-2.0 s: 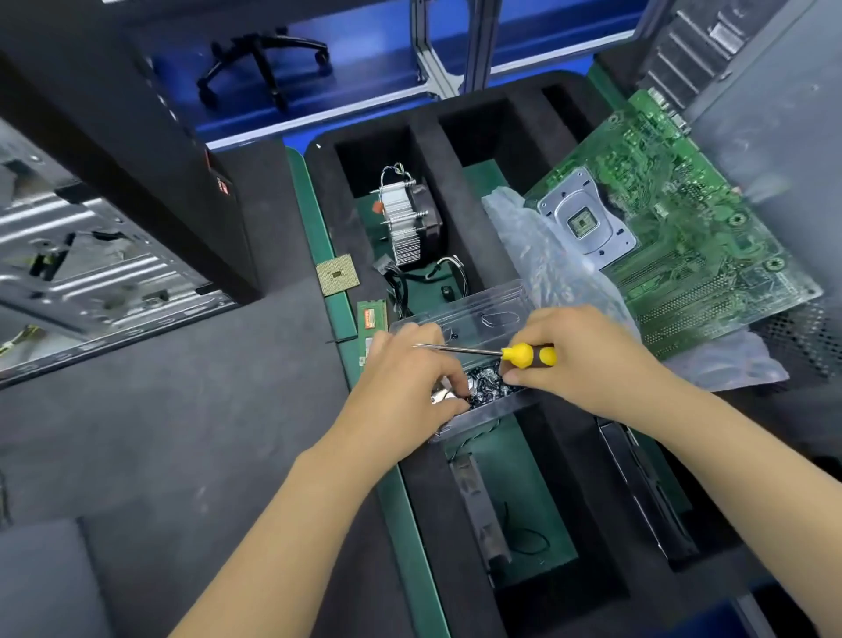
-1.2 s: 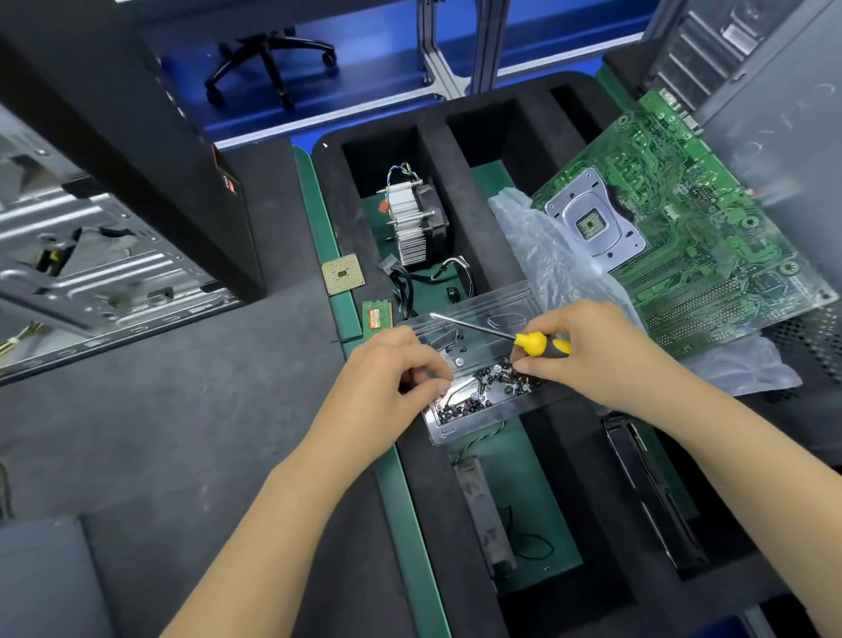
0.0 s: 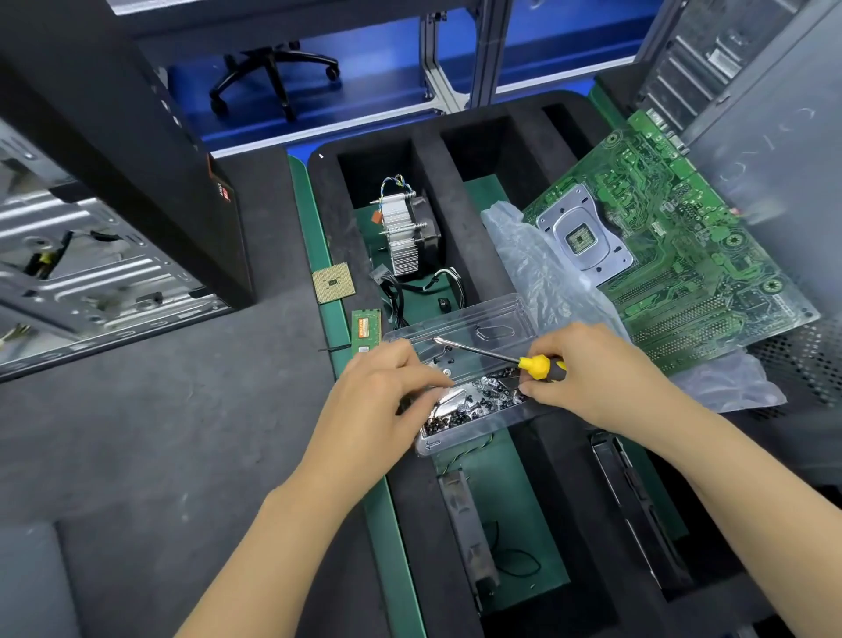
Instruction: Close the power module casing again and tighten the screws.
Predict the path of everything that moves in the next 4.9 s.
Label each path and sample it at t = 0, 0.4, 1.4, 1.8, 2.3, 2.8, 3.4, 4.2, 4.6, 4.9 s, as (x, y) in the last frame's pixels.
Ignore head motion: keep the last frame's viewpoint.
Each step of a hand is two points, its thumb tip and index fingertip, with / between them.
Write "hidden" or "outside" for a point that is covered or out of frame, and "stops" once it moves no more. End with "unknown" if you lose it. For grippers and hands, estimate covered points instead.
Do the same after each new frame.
yellow and black screwdriver: (525, 363) (498, 291) (424, 284) outside outside outside outside outside outside outside
grey metal power supply: (29, 588) (29, 588) (29, 588) (29, 588) (29, 588) (34, 587) (36, 583) (42, 577) stops
left hand: (441, 387)/(454, 378) (403, 357)/(413, 352) (308, 323)/(335, 312) outside outside outside outside outside outside outside
right hand: (520, 379)/(542, 385) (484, 306)/(489, 314) (381, 328)/(382, 328) outside outside outside outside outside outside outside

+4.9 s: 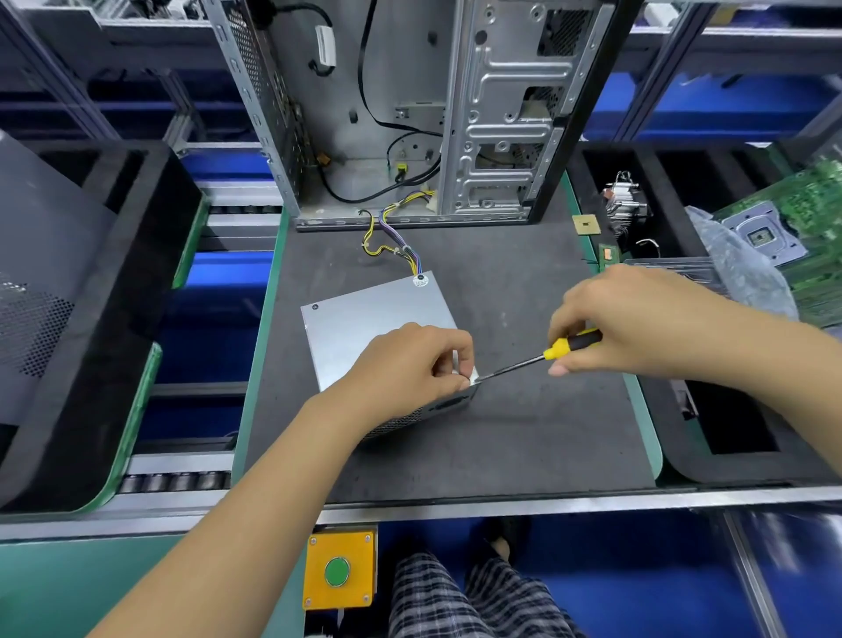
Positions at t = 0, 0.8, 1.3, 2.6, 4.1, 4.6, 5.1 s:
yellow and black screwdriver: (550, 354) (519, 342) (507, 341) (515, 341) (546, 350) (533, 356) (531, 345)
small screw: (475, 381) (471, 376) (468, 377) (466, 375) (475, 376) (475, 375) (446, 337)
left hand: (463, 380)/(463, 375) (471, 379)/(464, 372) (470, 380)/(463, 375) (466, 382)/(463, 375) (464, 380)/(462, 380) (469, 381)/(462, 376) (456, 363)/(457, 360)
right hand: (539, 367)/(556, 349) (500, 348)/(551, 318) (488, 346)/(527, 316) (501, 344)/(516, 324) (529, 362)/(556, 337) (517, 364)/(557, 345) (513, 351)/(544, 337)

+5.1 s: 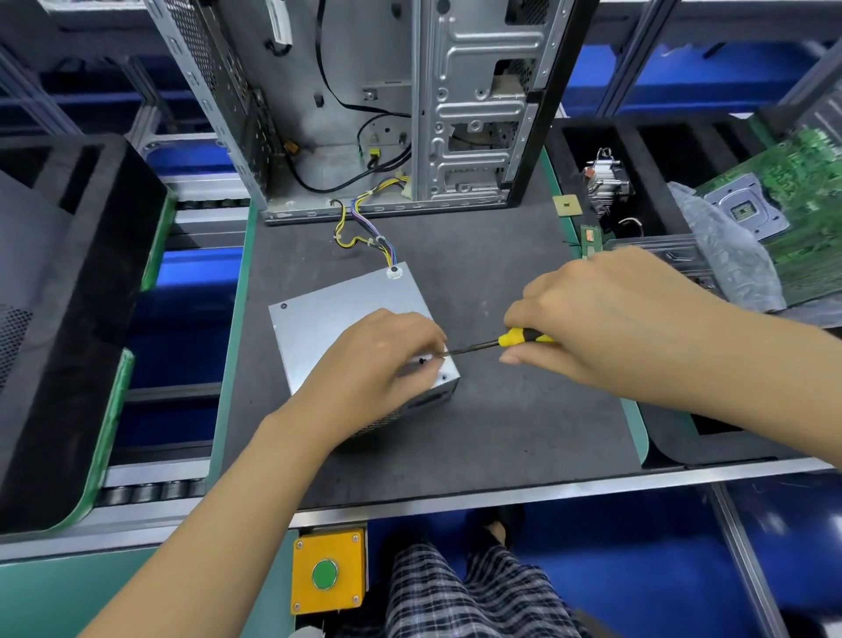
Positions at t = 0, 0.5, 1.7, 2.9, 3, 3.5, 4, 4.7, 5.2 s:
yellow and black screwdriver: (505, 339) (474, 308) (500, 307) (503, 342) (502, 344) (496, 342) (472, 332) (468, 341) (478, 334)
small screw: (420, 334) (380, 290) (397, 304) (442, 376) stops
left hand: (433, 360)/(434, 356) (371, 285)/(376, 269) (407, 311)/(403, 285) (440, 386)/(438, 364) (445, 385)/(438, 364) (449, 375)/(445, 372) (445, 374)/(450, 373) (443, 376)/(446, 376) (445, 378)/(452, 371)
right hand: (485, 348)/(520, 330) (468, 316)/(473, 327) (509, 332)/(509, 317) (503, 340)/(510, 325) (503, 338)/(511, 324) (505, 330)/(502, 324) (463, 315)/(494, 289) (462, 324)/(485, 307) (488, 315)/(472, 298)

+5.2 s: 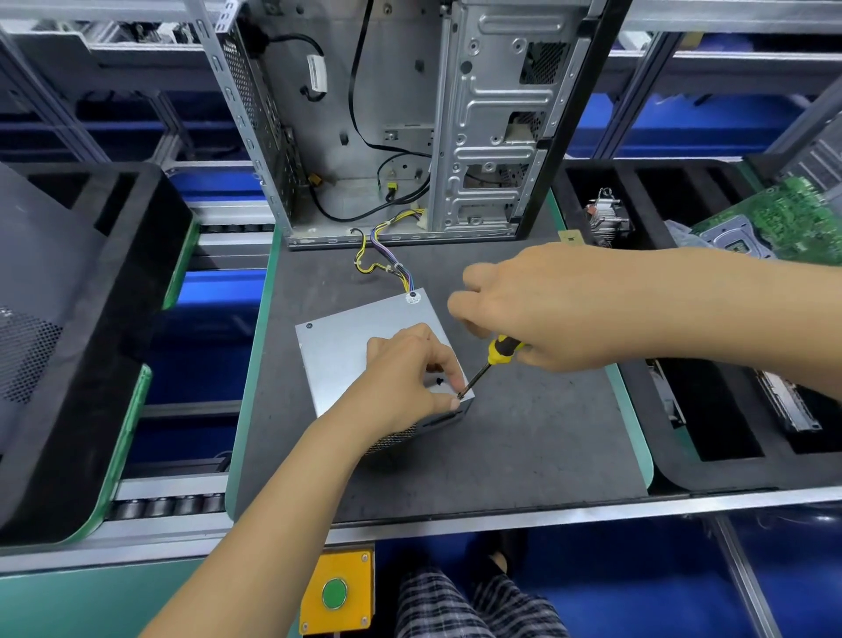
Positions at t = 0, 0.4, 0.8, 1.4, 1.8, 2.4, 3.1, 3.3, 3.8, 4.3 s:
yellow and black screwdriver: (496, 355) (497, 358) (483, 371) (479, 354) (488, 356) (489, 343) (495, 346) (489, 339) (488, 351) (488, 357)
left hand: (461, 397)/(469, 390) (470, 403)/(465, 393) (467, 403)/(463, 397) (494, 377)/(483, 368) (493, 369)/(483, 362) (484, 360)/(480, 340) (502, 365)/(491, 349) (486, 348)/(496, 326) (497, 369)/(494, 330) (492, 374)/(490, 330)
right hand: (505, 338)/(491, 321) (473, 346)/(505, 315) (492, 331)/(509, 344) (468, 344)/(476, 319) (431, 309)/(518, 288) (508, 301)/(479, 282) (449, 286)/(529, 275) (489, 298)/(480, 279) (463, 305)/(505, 272) (479, 320)/(512, 296)

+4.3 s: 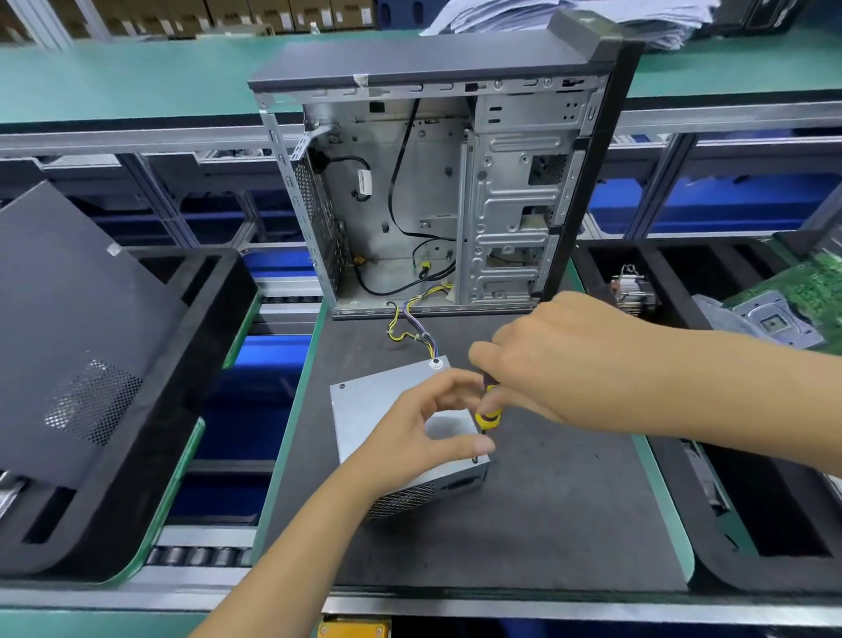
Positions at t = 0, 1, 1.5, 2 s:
yellow and black screwdriver: (488, 416) (472, 368) (417, 430) (420, 456)
small screw: hidden (416, 419) (362, 494) (361, 493)
left hand: (497, 434)/(498, 393) (415, 417)/(414, 422) (359, 491)/(357, 493) (364, 492)/(360, 491)
right hand: (481, 382)/(508, 361) (463, 359)/(538, 351) (424, 427)/(465, 436) (425, 450)/(465, 457)

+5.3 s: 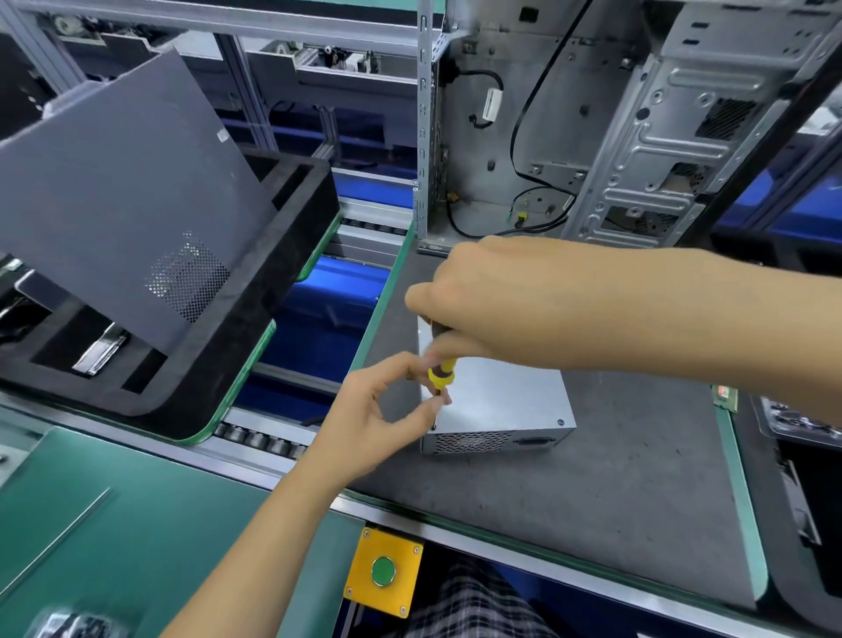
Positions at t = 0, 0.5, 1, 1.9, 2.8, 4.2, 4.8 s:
yellow and black screwdriver: (441, 375) (447, 381) (442, 375) (442, 387) (460, 415) (599, 411) (654, 409)
grey metal power supply: (497, 392) (497, 392) (497, 392) (497, 392) (497, 392) (505, 371) (528, 364)
small screw: (434, 426) (433, 427) (432, 428) (431, 430) (433, 440) (464, 406) (464, 406)
left hand: (446, 397)/(450, 381) (459, 401)/(456, 400) (449, 392)/(449, 386) (455, 407)/(447, 404) (450, 413)/(461, 411) (454, 377)/(454, 337) (445, 337)/(450, 323)
right hand: (435, 320)/(433, 318) (407, 327)/(479, 318) (468, 318)/(447, 331) (457, 336)/(430, 329) (460, 373)/(500, 376) (598, 425)/(615, 425) (624, 436)/(642, 435)

